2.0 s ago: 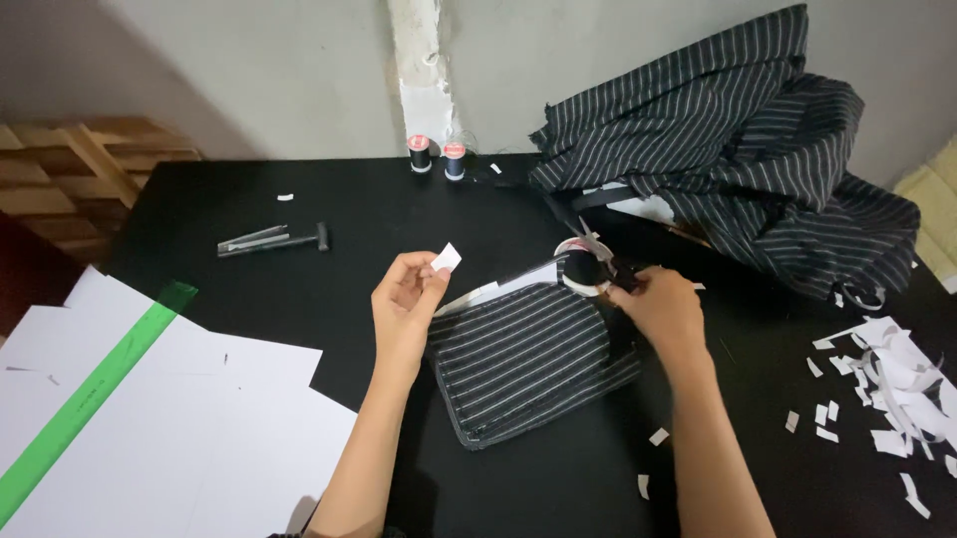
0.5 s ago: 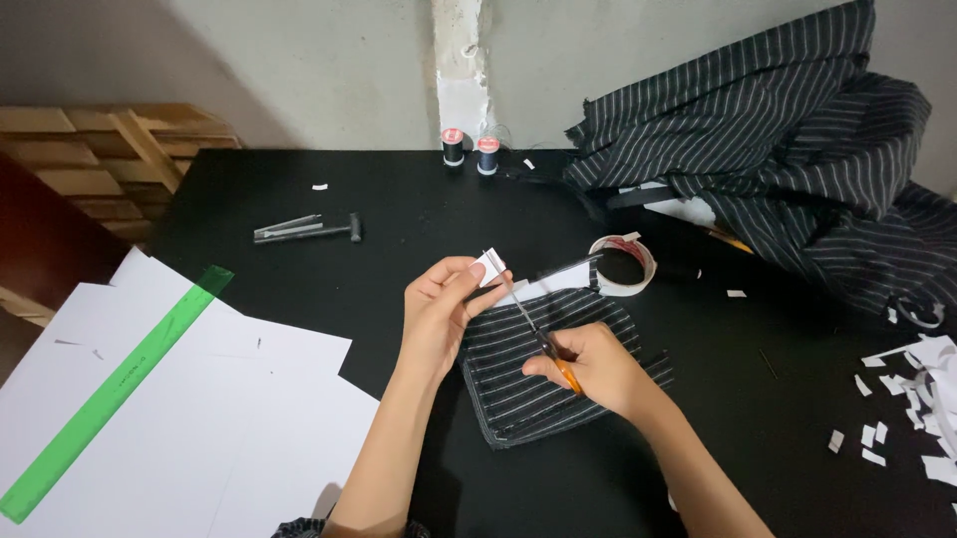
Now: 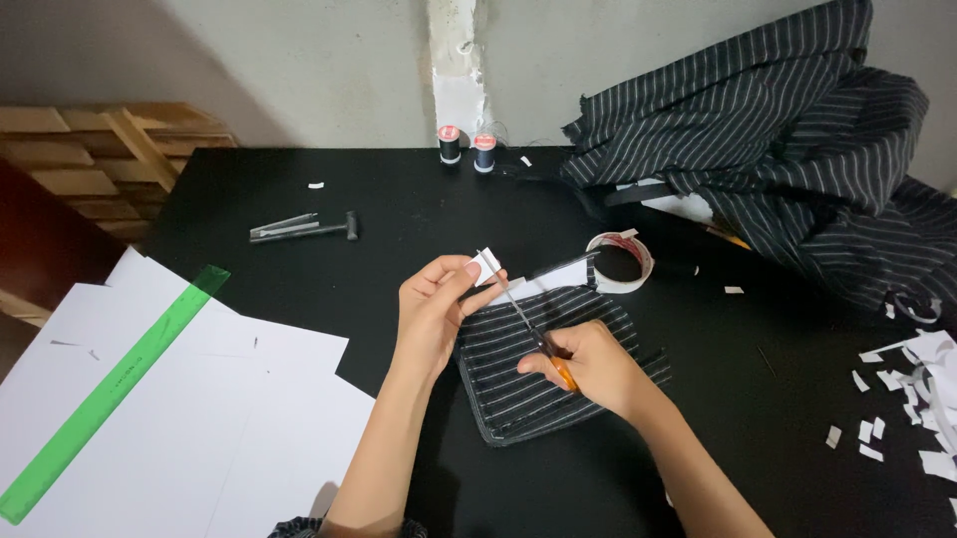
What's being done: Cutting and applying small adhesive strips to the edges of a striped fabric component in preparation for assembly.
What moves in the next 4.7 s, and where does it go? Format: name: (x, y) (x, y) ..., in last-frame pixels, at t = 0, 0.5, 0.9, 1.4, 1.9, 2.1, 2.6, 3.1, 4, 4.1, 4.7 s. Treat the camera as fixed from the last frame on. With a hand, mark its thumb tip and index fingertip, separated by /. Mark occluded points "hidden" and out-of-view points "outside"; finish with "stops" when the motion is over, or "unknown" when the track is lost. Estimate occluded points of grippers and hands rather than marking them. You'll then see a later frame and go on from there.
orange-handled scissors: (540, 338) (539, 343) (543, 339) (653, 255) (670, 254) stops
small white adhesive tape piece: (484, 266) (485, 268) (478, 275) (425, 253) (538, 298) (541, 308) (518, 252) (517, 264) (518, 267) stops
narrow white adhesive strip: hidden hidden (496, 265) (465, 227) (581, 283) (579, 288) (551, 262) (542, 286) stops
left hand: (481, 265)/(483, 267) (478, 267)/(482, 269) (476, 269)/(474, 270) (403, 253)/(425, 251) (540, 318)/(536, 297) (554, 336)/(545, 309) (533, 294)/(516, 254) (525, 294)/(517, 265) (533, 291)/(517, 268) stops
right hand: (517, 367)/(554, 387) (523, 374)/(558, 391) (529, 375)/(567, 381) (629, 281)/(662, 276) (582, 286)/(570, 280) (582, 289)/(572, 288) (571, 261)/(561, 265) (562, 277)/(550, 282) (563, 283)/(551, 285) (562, 284)/(551, 284) (556, 282)/(562, 268)

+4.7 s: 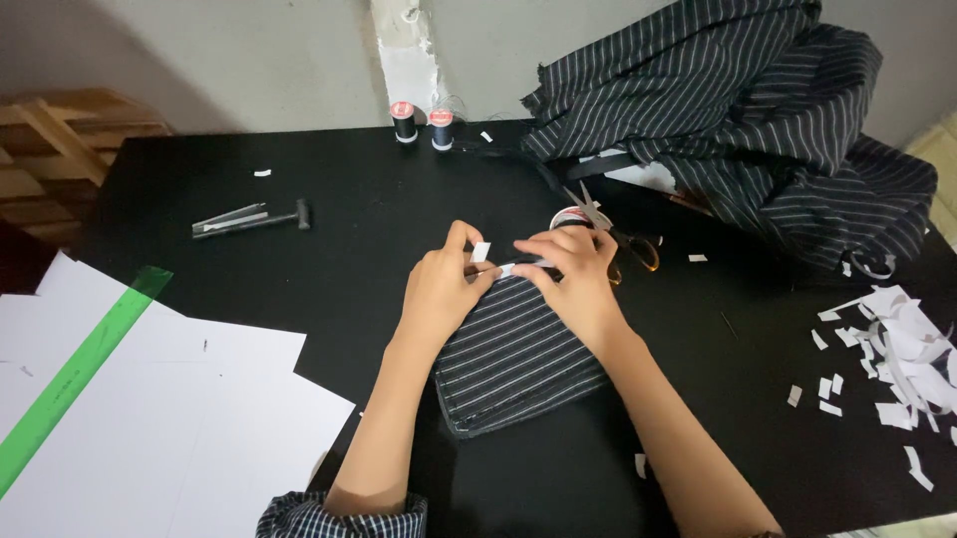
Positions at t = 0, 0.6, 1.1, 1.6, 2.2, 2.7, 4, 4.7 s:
orange-handled scissors: (609, 229) (609, 229) (609, 229) (606, 232) (631, 205) (588, 221) (502, 284) (504, 287)
small white adhesive tape piece: (480, 251) (488, 255) (466, 232) (442, 211) (433, 209) (467, 220) (456, 220) (453, 221)
left hand: (493, 277)/(479, 251) (501, 283)/(488, 256) (479, 258)/(468, 235) (444, 221)/(441, 211) (436, 220)/(431, 206) (466, 234)/(445, 190) (455, 228)/(448, 217) (455, 231)/(448, 217)
right hand: (516, 262)/(521, 247) (517, 265)/(522, 265) (579, 219)/(564, 217) (594, 248)/(620, 241) (602, 233)/(641, 235) (556, 233)/(563, 254) (493, 309)/(521, 318) (493, 308)/(530, 322)

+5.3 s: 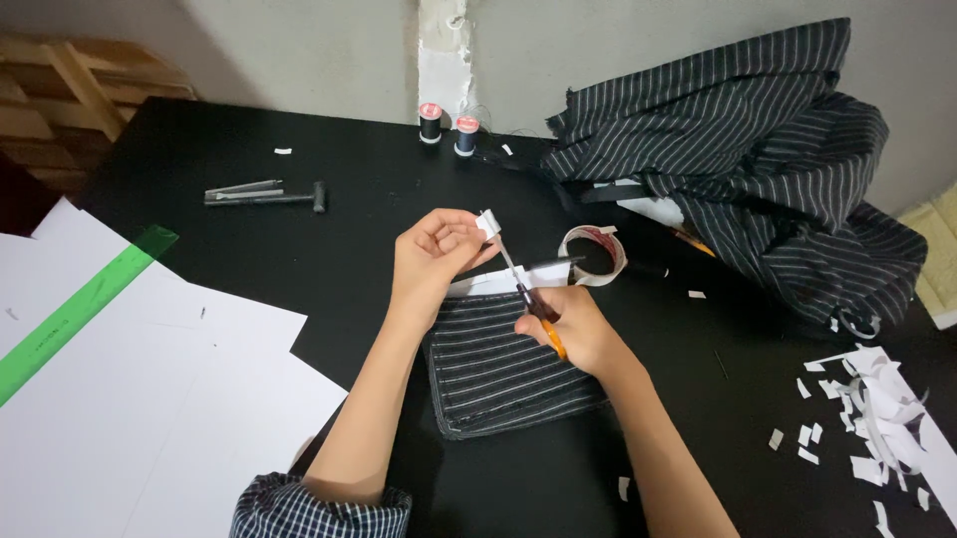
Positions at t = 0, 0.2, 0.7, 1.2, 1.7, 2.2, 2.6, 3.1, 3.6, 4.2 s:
orange-handled scissors: (529, 300) (534, 295) (528, 310) (611, 251) (625, 251) stops
small white adhesive tape piece: (487, 224) (481, 232) (445, 204) (454, 205) (530, 236) (527, 230) (529, 236) (529, 241) (528, 243) (538, 233)
narrow white adhesive strip: hidden (499, 218) (478, 236) (494, 212) (557, 255) (536, 276) (535, 276) (538, 280) stops
left hand: (486, 238)/(482, 225) (484, 236)/(480, 225) (466, 226)/(440, 201) (429, 218)/(442, 204) (511, 251)/(519, 233) (522, 281)/(524, 233) (524, 281)/(528, 237) (531, 278)/(527, 240) (529, 278)/(526, 242) (533, 266)/(539, 233)
right hand: (507, 320)/(539, 334) (509, 322)/(545, 338) (509, 341)/(554, 338) (610, 268)/(626, 264) (566, 267)/(558, 265) (546, 275)/(545, 273) (543, 277)/(543, 278) (541, 279)/(546, 278) (573, 260)/(590, 274) (570, 256)/(570, 252)

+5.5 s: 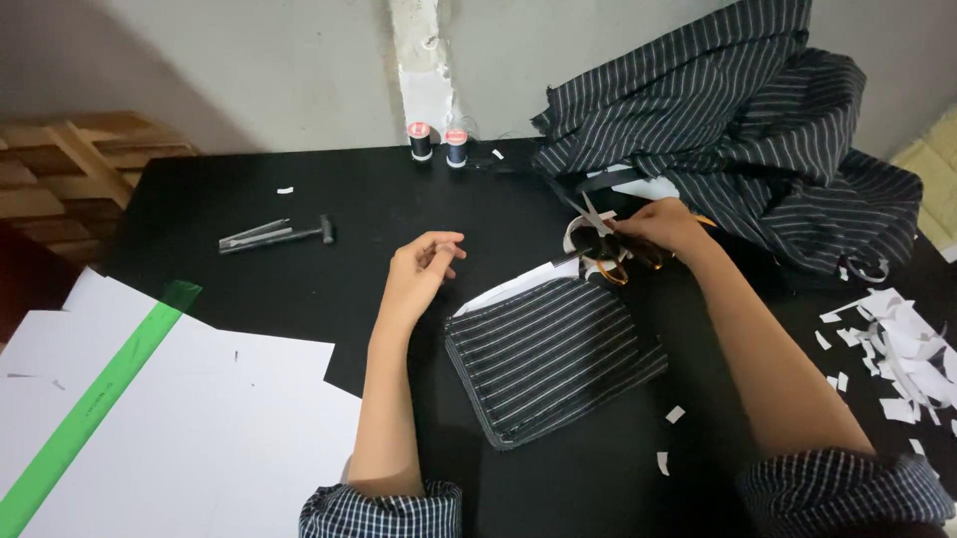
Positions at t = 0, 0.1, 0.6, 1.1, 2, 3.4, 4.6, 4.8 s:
striped fabric pouch piece: (544, 354) (544, 354) (549, 354) (549, 305) (559, 323) (567, 333) (589, 337) (588, 338)
left hand: (450, 249)/(464, 239) (451, 251)/(464, 242) (474, 314)/(461, 314) (522, 238)/(520, 213) (540, 205)/(547, 219) (565, 210)/(586, 207) (574, 224)/(605, 202) (571, 226)/(597, 208)
right hand: (608, 229)/(622, 230) (611, 229)/(626, 230) (580, 215)/(591, 201) (542, 202)/(541, 213) (562, 194)/(558, 202) (593, 189)/(591, 209) (623, 207)/(589, 214) (631, 205)/(585, 212)

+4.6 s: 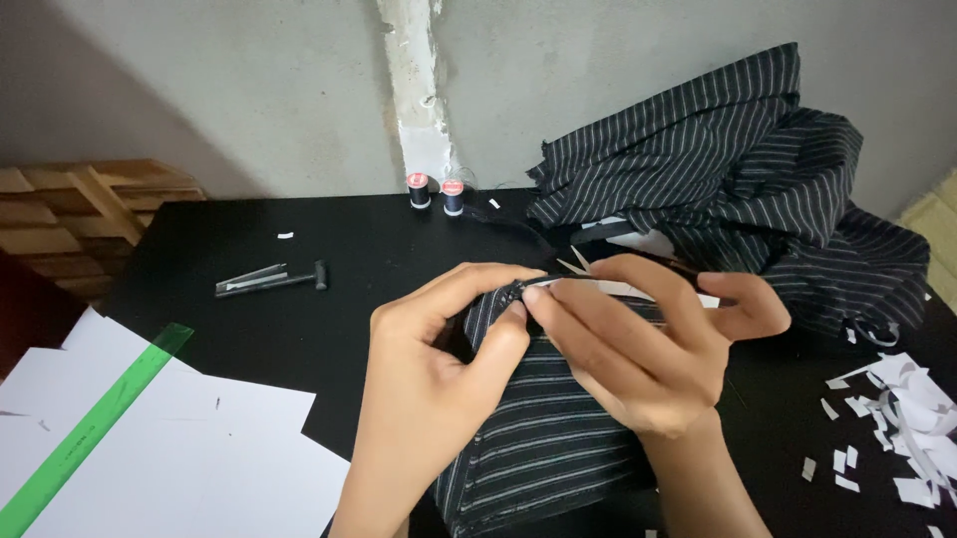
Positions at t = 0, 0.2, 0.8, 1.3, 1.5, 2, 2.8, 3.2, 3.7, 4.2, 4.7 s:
striped fabric pouch piece: (549, 415) (548, 417) (543, 425) (547, 427) (545, 429) (548, 433) (558, 437) (556, 442) (548, 405) (592, 368) (628, 265)
left hand: (517, 308)/(549, 287) (515, 310)/(543, 292) (515, 315)/(544, 295) (520, 314)/(544, 300) (516, 315)/(531, 298) (524, 315)/(549, 298) (532, 321)/(546, 298) (537, 337)/(536, 299) (476, 310)/(502, 273) (553, 303)/(574, 259) (558, 311)/(593, 270)
right hand: (566, 294)/(536, 297) (575, 292)/(533, 294) (560, 311)/(539, 296) (564, 302)/(537, 299) (550, 296)/(534, 294) (551, 284)/(561, 301) (551, 326)/(547, 311) (545, 321)/(554, 324) (561, 294)/(560, 299) (569, 304)/(568, 304) (580, 314)/(582, 313)

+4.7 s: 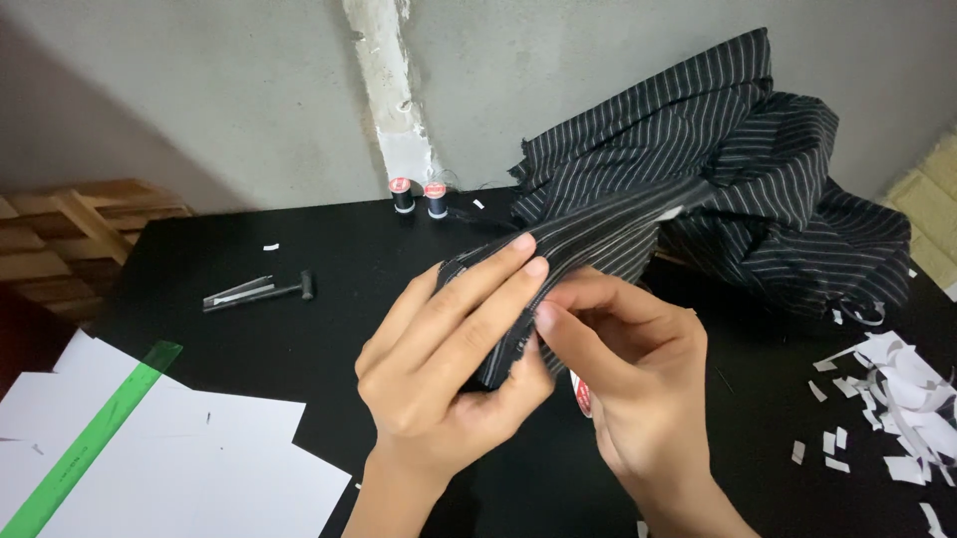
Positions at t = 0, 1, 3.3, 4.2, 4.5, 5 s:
striped fabric pouch piece: (583, 262) (571, 351) (502, 307) (519, 312) (525, 316) (564, 348)
left hand: (513, 311)/(543, 268) (524, 313)/(542, 267) (367, 241)/(378, 220) (406, 243)/(423, 219) (437, 253)/(441, 228) (508, 273)/(527, 250)

